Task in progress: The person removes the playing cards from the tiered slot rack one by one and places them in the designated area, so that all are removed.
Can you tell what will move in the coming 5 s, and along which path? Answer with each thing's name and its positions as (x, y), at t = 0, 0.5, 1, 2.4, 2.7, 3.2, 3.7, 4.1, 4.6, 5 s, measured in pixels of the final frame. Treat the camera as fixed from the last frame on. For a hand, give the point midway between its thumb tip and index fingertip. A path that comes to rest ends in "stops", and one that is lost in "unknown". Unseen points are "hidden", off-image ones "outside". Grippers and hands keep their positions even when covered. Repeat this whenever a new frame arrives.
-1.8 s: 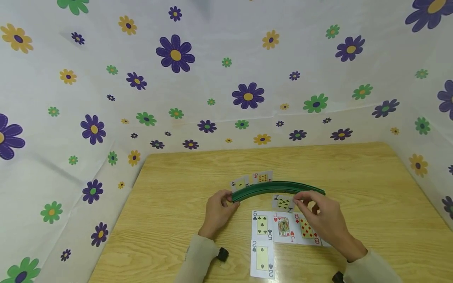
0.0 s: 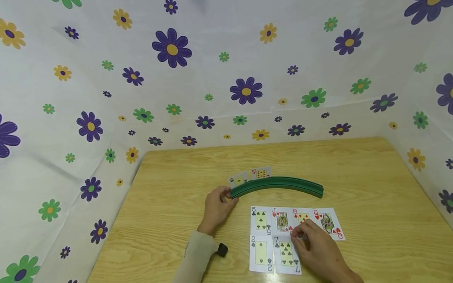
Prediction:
ten of diamonds playing card: (261, 174) (261, 174) (261, 174) (261, 174) (261, 174) (265, 172) (277, 182) (285, 190) (294, 207) (301, 218)
right hand: (291, 236) (291, 237) (287, 227) (269, 168) (268, 169) (275, 166) (286, 172) (293, 179) (300, 192) (308, 202)

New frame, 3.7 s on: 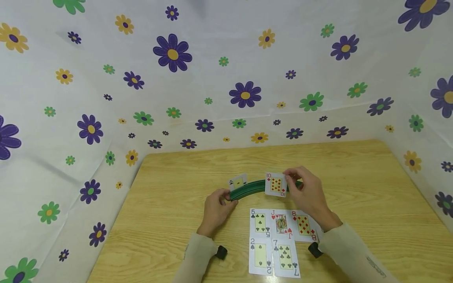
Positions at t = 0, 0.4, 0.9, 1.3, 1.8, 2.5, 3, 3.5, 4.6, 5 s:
ten of diamonds playing card: (276, 185) (284, 193) (293, 209) (301, 220) (309, 236) (314, 253) (314, 258) (313, 257) (309, 265) (309, 265)
right hand: (285, 175) (292, 181) (299, 194) (306, 204) (313, 218) (317, 233) (317, 239) (317, 240) (293, 226) (279, 214)

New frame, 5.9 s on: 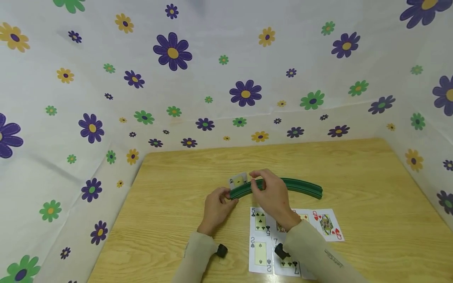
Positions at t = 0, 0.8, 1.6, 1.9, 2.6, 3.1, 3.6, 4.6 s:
ace of clubs playing card: (239, 181) (238, 181) (241, 182) (251, 187) (267, 199) (279, 207) (291, 215) (315, 238)
right hand: (251, 177) (244, 174) (248, 173) (257, 175) (274, 186) (286, 192) (297, 198) (321, 219)

